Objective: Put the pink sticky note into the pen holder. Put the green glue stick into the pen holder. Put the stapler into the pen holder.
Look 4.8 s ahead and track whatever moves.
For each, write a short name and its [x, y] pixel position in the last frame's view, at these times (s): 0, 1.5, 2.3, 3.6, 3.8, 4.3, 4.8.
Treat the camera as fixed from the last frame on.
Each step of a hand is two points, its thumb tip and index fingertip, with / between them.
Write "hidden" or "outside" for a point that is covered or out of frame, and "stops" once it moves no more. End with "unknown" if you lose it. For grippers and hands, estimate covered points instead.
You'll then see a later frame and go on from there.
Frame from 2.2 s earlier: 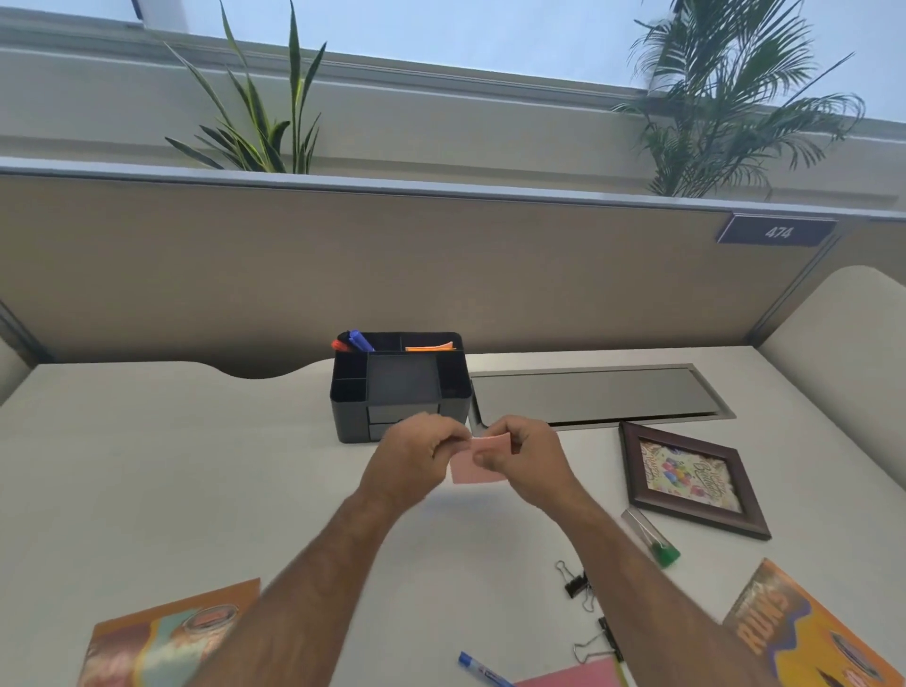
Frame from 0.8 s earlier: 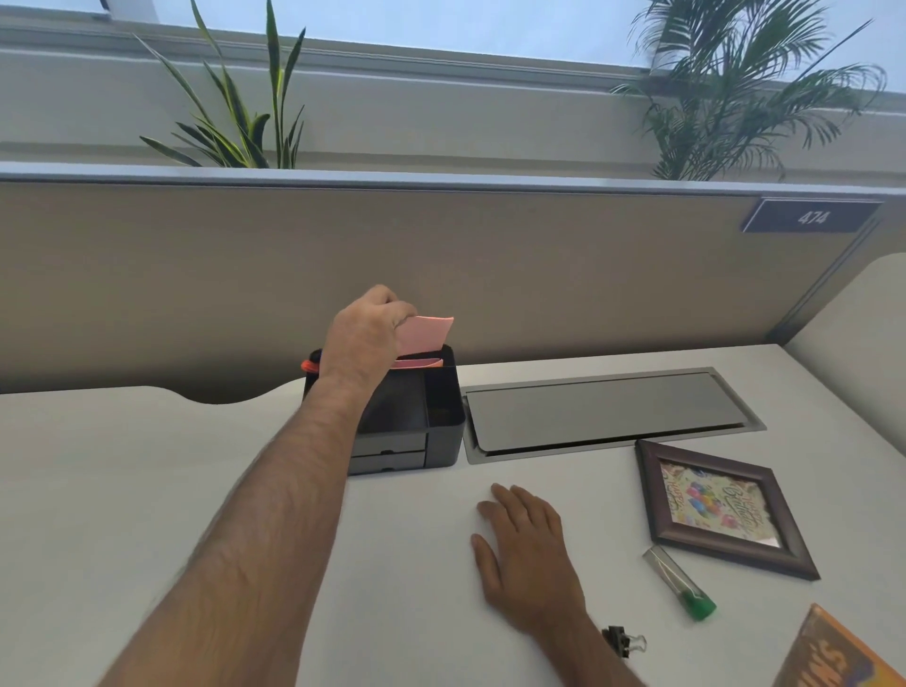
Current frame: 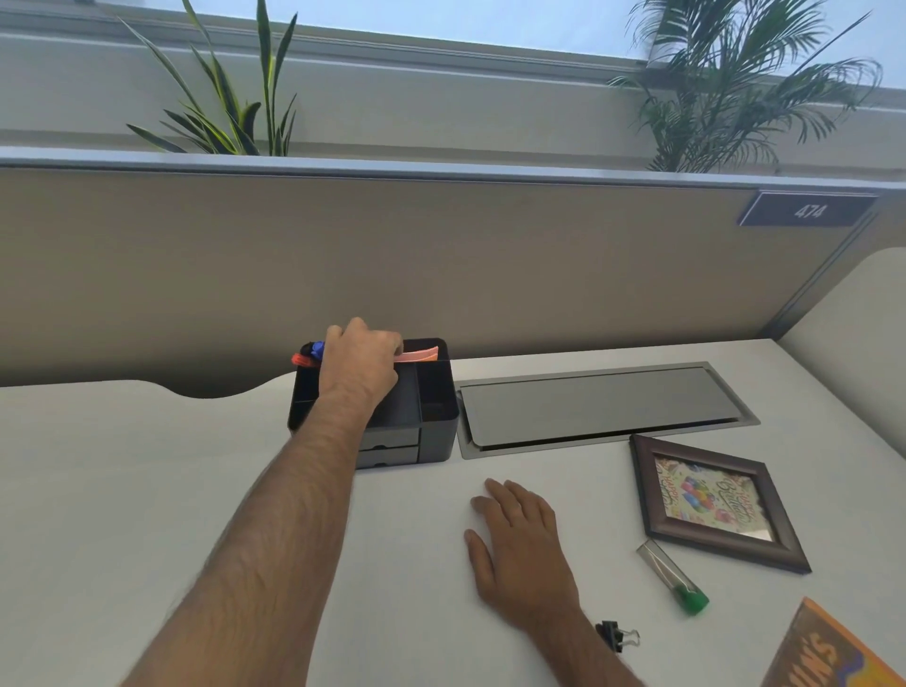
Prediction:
green-capped glue stick: [674, 578] [649, 551] [435, 524] [315, 417] [313, 427] stops
left hand: [385, 355]/[396, 347] [395, 569]/[373, 528] [431, 556]/[435, 505] [327, 418]/[308, 409] [331, 420]/[313, 412] [313, 508]/[297, 493] outside
right hand: [475, 537]/[477, 511] [648, 566]/[650, 543] [390, 558]/[404, 485] [436, 574]/[455, 528] [435, 575]/[455, 527] [442, 621]/[467, 529] [453, 654]/[476, 558]

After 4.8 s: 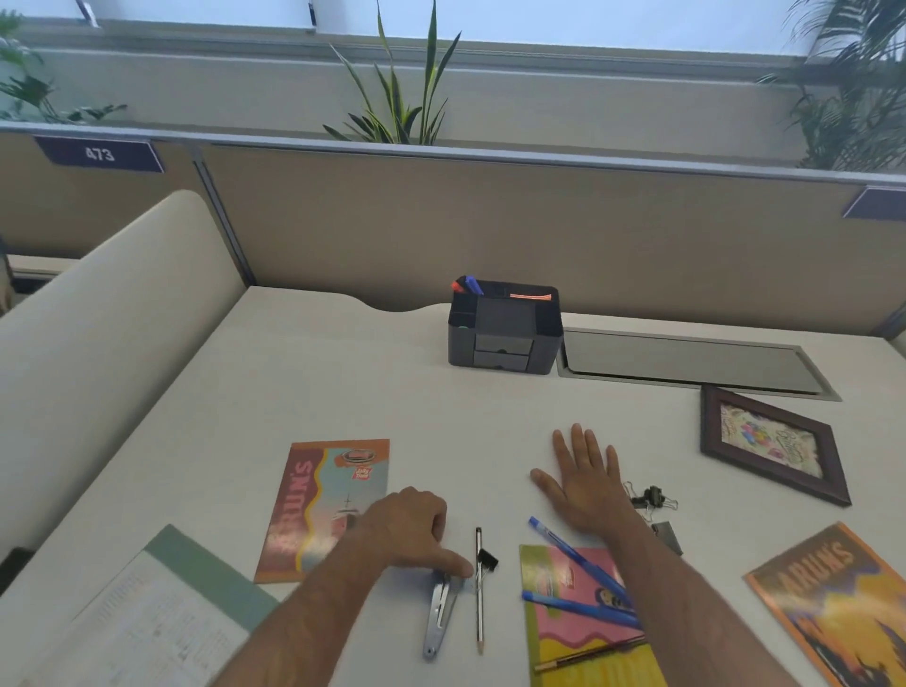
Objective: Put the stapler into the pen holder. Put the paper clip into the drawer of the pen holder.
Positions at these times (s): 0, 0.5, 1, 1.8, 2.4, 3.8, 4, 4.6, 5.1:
small blue and silver stapler: [440, 612] [432, 586] [483, 435] [501, 304] [471, 292] [459, 303] stops
left hand: [471, 573]/[433, 540] [455, 557]/[446, 536] [488, 442]/[483, 412] [493, 442]/[471, 416] [494, 443]/[474, 413] stops
right hand: [540, 470]/[561, 429] [541, 469]/[561, 429] [494, 453]/[503, 399] [491, 318]/[501, 286] [463, 309]/[468, 282] [510, 350]/[511, 352] [502, 351]/[502, 360] [495, 331]/[487, 346] [493, 344]/[484, 360]

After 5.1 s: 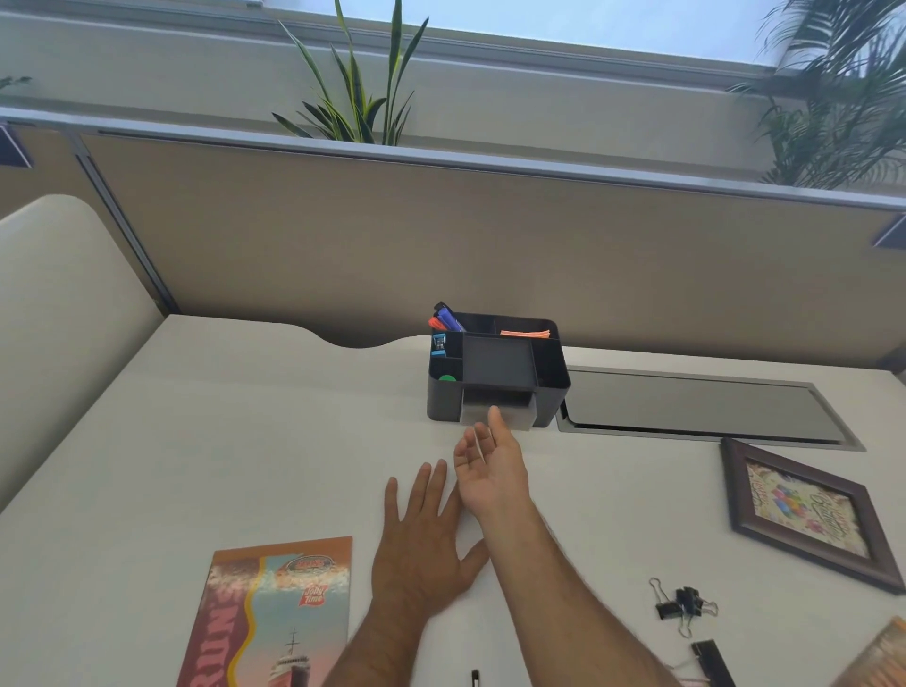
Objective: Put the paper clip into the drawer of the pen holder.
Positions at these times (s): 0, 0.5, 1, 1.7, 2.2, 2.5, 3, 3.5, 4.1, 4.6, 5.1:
translucent pen holder drawer: [498, 408] [513, 431] stops
small black binder clip: hidden hidden outside [501, 667] [487, 546] [488, 517] [490, 469] [491, 423] stops
small black binder clip: [688, 595] [688, 595] [688, 595] [688, 595] [688, 595] [688, 595] [688, 595] [688, 595] [688, 595] [683, 603] [579, 515]
left hand: [488, 533]/[463, 480] [489, 533]/[463, 483] outside [514, 674]/[506, 668] [510, 558]/[499, 481] [520, 530]/[491, 459] [509, 555]/[476, 502] [508, 556]/[476, 503] [508, 556]/[475, 501] [507, 558]/[476, 503] [581, 525]/[565, 478]
right hand: [485, 406]/[473, 422] [487, 431]/[476, 442] [547, 479]/[537, 492] [532, 513]/[535, 509] [490, 540]/[492, 518] [496, 499]/[493, 485] [514, 412]/[497, 395] [520, 425]/[500, 396] [660, 561]/[677, 544] [684, 588]/[672, 564] [582, 512]/[583, 470]

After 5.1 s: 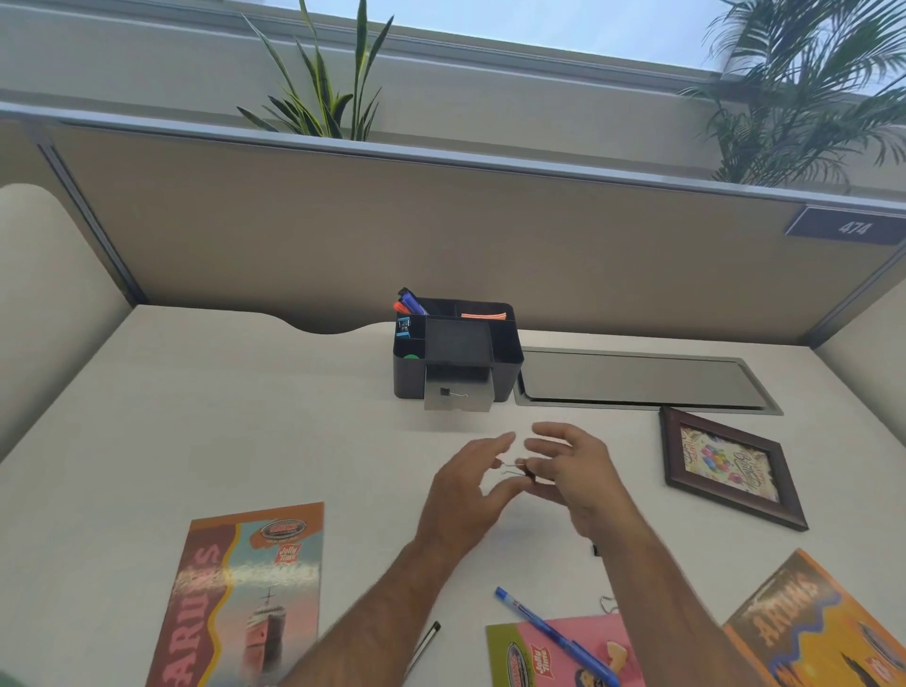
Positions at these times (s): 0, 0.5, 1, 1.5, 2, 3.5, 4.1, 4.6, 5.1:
small black binder clip: [525, 469] [482, 406] [466, 389] [467, 391] [467, 391] hidden hidden hidden hidden
small black binder clip: hidden hidden [620, 539] [594, 527] [558, 475] [469, 390] hidden hidden hidden
small black binder clip: [596, 550] [596, 550] [596, 550] hidden hidden [594, 502] [539, 441] [469, 379] [464, 388]
left hand: [526, 476]/[514, 438] [470, 401]/[476, 388] [463, 381]/[460, 376] [457, 393]/[465, 367] [557, 491]/[571, 461] [461, 379]/[461, 364] [527, 432]/[535, 415] [474, 375]/[465, 371] [459, 380]/[449, 374]
right hand: [529, 467]/[530, 431] [558, 500]/[547, 478] [603, 566]/[588, 529] [591, 530]/[584, 522] [561, 468]/[556, 466] [586, 515]/[585, 500] [531, 437]/[553, 399] [592, 515]/[608, 502] [613, 567]/[630, 561]

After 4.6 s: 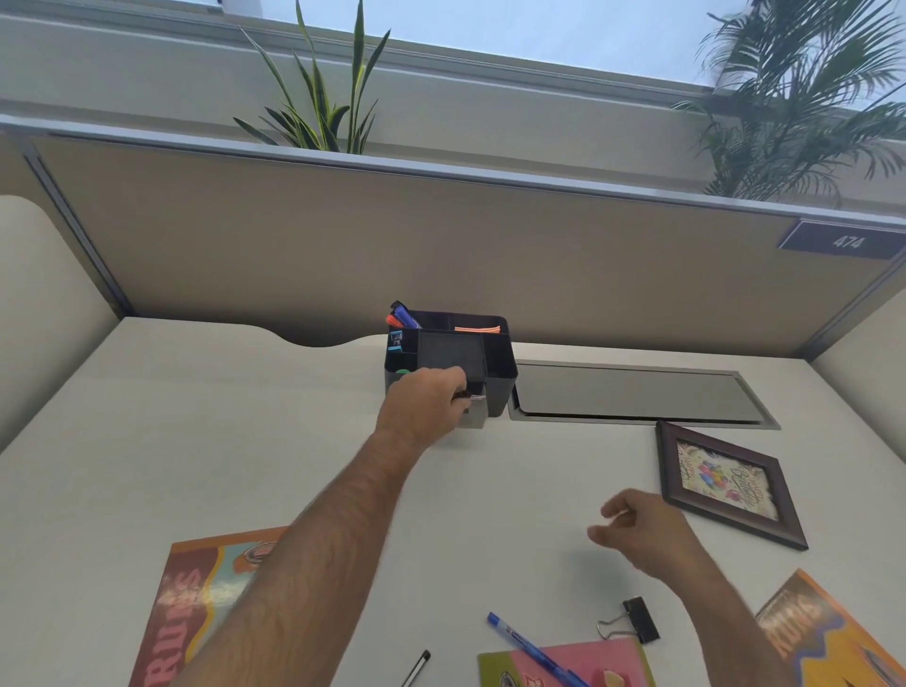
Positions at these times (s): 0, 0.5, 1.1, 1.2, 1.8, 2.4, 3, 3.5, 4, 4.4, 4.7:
translucent pen holder drawer: [471, 408] [471, 408] [471, 408] [471, 408] [471, 408] [471, 408] [477, 397] [475, 391] [477, 383] [452, 389] [452, 389]
large black binder clip: [640, 619] [638, 617] [555, 507] [542, 481] [490, 406] [467, 405] hidden hidden hidden hidden hidden
left hand: [467, 390]/[457, 387] [451, 395]/[442, 389] [521, 495]/[523, 432] [536, 502]/[525, 452] [487, 410]/[483, 398] [456, 408]/[463, 389] [477, 414]/[470, 387] [467, 399]/[459, 369] [455, 380]/[455, 364] [459, 393]/[451, 373] [466, 456]/[445, 457]
right hand: [587, 536]/[604, 522] [610, 590]/[627, 584] [551, 488]/[557, 493] [543, 463]/[545, 466] [525, 464]/[537, 459] [533, 502]/[546, 483] [527, 503]/[546, 470] [515, 505]/[549, 459] stops

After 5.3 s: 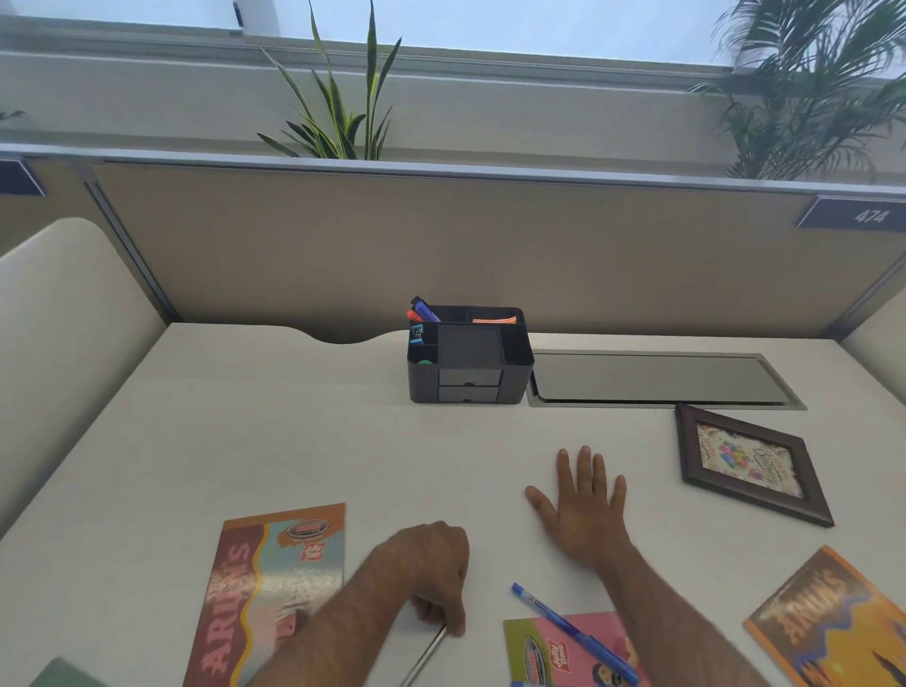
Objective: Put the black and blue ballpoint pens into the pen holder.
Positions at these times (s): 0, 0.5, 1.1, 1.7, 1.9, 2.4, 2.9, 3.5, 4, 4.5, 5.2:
slim black and silver pen: [426, 656] [498, 524] [521, 418] [540, 340] [522, 352] [507, 360] stops
blue ballpoint pen: [575, 633] [575, 633] [575, 633] [544, 614] [537, 613] [555, 570] [501, 403] [539, 370] hidden hidden [531, 353]
left hand: [456, 635]/[438, 612] [472, 474]/[471, 485] [492, 427]/[498, 439] [534, 609]/[541, 590] [533, 604]/[537, 590] [509, 546]/[512, 541] [473, 444]/[484, 444] [498, 443]/[495, 439] unknown
right hand: [536, 486]/[567, 449] [500, 505]/[522, 447] [522, 416]/[519, 408] [535, 339]/[527, 344] [524, 349]/[523, 356] [521, 366]/[525, 353] [514, 382]/[507, 381] [538, 359]/[545, 349] unknown

